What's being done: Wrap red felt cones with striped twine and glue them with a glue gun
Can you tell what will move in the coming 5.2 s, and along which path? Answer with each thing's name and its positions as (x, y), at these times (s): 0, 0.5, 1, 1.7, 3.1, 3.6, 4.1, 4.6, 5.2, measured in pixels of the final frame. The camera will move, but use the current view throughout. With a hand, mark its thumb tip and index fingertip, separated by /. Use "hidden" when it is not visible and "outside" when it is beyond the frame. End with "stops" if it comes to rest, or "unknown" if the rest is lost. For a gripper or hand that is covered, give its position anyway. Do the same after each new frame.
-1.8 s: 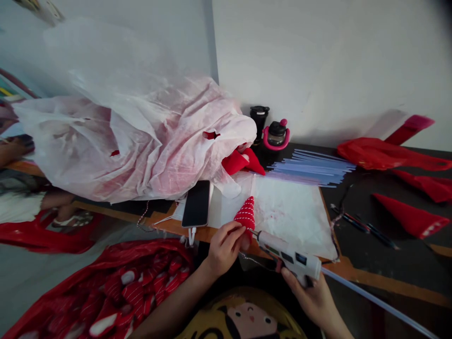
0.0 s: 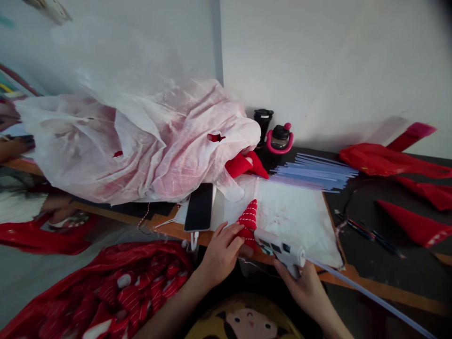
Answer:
white hot glue gun: (282, 248) (282, 238) (283, 237) (280, 232) hidden hidden hidden (305, 280) (307, 277)
left hand: (236, 242)/(244, 243) (237, 243)/(244, 246) (237, 246)/(243, 248) (238, 246)/(244, 249) (242, 250)/(249, 242) (241, 247)/(248, 239) (238, 243)/(247, 237) (251, 240)/(259, 235) (258, 239)/(267, 235)
right hand: (275, 260)/(269, 254) (273, 250)/(269, 245) (273, 248)/(270, 244) (273, 242)/(269, 240) unknown

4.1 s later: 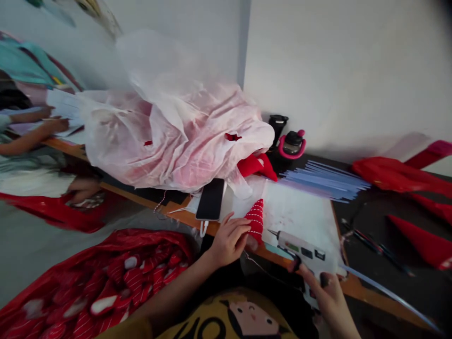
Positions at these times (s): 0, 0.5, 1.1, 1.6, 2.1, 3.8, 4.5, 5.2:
white hot glue gun: hidden (305, 276) (308, 273) (310, 276) (305, 271) (323, 261) (327, 256) (327, 256)
red felt cone wrapped in striped twine: (255, 219) (260, 218) (263, 216) (264, 216) (263, 215) (265, 224) stops
left hand: (244, 234)/(253, 230) (256, 234)/(265, 230) (263, 233)/(273, 230) (268, 230)/(274, 229) (266, 231)/(273, 229) (255, 243)/(260, 243) (258, 247)/(263, 247) (252, 248)/(259, 250)

